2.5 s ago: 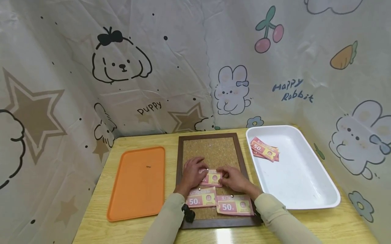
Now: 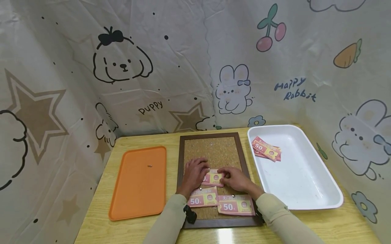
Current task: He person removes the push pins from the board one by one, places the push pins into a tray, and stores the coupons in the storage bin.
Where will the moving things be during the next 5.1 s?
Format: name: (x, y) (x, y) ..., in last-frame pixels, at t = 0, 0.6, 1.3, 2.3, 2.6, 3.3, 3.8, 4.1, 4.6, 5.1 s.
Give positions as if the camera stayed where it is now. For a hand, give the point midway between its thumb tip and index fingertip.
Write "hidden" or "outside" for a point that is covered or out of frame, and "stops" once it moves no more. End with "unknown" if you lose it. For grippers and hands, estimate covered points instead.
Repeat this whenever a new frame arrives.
pink 50-yuan coupon: (211, 178) (211, 178) (212, 178) (212, 177) (213, 175) (215, 169) (217, 168) (219, 166) (221, 164) (225, 162)
small metal push pin: (209, 169) (209, 169) (208, 169) (206, 168) (204, 166) (196, 165) (187, 165) (183, 164) (176, 165) (169, 168)
left hand: (208, 167) (208, 166) (208, 166) (205, 166) (204, 164) (195, 163) (187, 162) (183, 163) (175, 164) (169, 166)
right hand: (217, 174) (217, 174) (219, 172) (219, 172) (220, 170) (222, 165) (225, 164) (227, 162) (230, 160) (233, 159)

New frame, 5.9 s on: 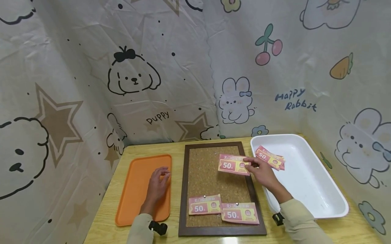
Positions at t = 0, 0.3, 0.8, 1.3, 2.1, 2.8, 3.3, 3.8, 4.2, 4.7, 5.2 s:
pink 50-yuan coupon: (235, 165) (236, 164) (239, 161) (242, 155) (254, 149) (263, 150) (266, 151) (269, 152) (270, 154) (270, 157) (270, 159)
small metal push pin: (170, 174) (167, 174) (162, 175) (157, 177) (155, 178) (154, 179) (153, 180) stops
left hand: (170, 172) (167, 172) (163, 173) (158, 174) (155, 175) (154, 177) (153, 178) (153, 179) stops
right hand: (243, 161) (245, 161) (248, 158) (253, 152) (264, 148) (271, 149) (274, 150) (276, 152) (277, 155) (277, 158) (277, 161)

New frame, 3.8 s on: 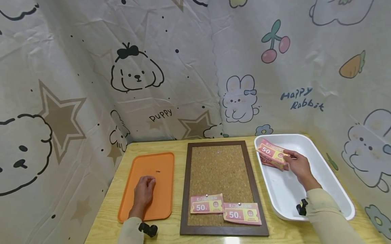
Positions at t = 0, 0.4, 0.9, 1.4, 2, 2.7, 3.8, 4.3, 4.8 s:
pink 50-yuan coupon: (273, 152) (275, 155) (275, 157) stops
left hand: (155, 177) (155, 178) (154, 178) (154, 179) (156, 180) (155, 179) (149, 169) (151, 168) (158, 164)
right hand: (281, 153) (281, 155) (282, 158) (282, 161) (283, 162) (284, 163) (280, 153) (273, 153) (268, 154)

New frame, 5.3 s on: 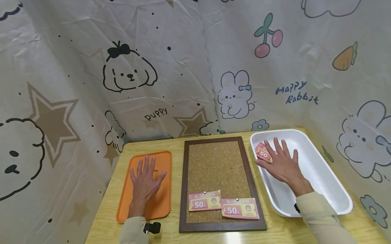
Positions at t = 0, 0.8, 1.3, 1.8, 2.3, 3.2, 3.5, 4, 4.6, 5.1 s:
left hand: (161, 163) (167, 167) (171, 169) (177, 173) (184, 177) (195, 186) (196, 189) (199, 189) (200, 188) (202, 188)

